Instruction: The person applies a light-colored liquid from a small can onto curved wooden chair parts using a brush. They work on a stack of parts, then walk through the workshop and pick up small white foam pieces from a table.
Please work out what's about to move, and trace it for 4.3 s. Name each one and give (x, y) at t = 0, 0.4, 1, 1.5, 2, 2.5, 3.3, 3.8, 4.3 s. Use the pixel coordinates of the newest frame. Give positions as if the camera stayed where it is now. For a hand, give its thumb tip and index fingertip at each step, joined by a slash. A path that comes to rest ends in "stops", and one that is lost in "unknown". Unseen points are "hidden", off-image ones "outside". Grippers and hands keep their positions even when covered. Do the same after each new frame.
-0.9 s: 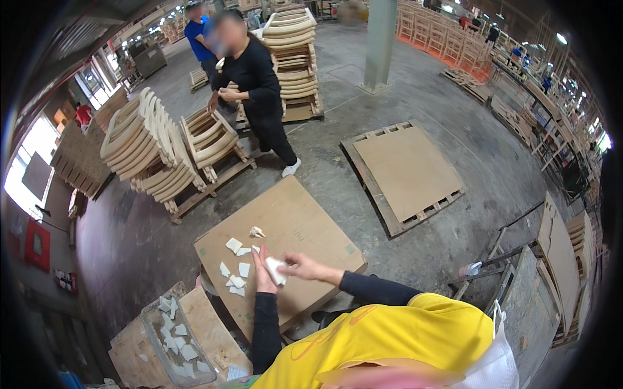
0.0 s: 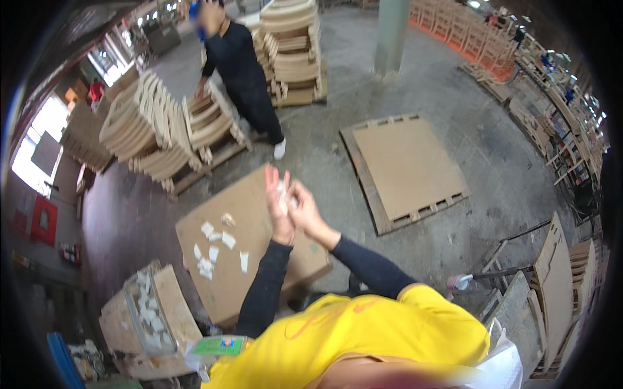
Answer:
white foam piece: (285, 197) (301, 179) (298, 179) (287, 199) (310, 184) (360, 174) (375, 220) (442, 213) (484, 208)
left hand: (274, 184)/(274, 167) (259, 191)/(293, 176) (289, 203)/(299, 186) (281, 192)/(282, 187) (306, 175)/(316, 191) (364, 176)/(360, 175) (375, 179)/(388, 169) (439, 214)/(430, 181) (499, 196)/(497, 179)
right hand: (285, 197)/(288, 196) (299, 183)/(299, 184) (295, 185)/(300, 187) (304, 191)/(288, 188) (326, 209)/(315, 184) (387, 186)/(367, 176) (372, 216)/(376, 213) (422, 210)/(416, 209) (487, 204)/(481, 203)

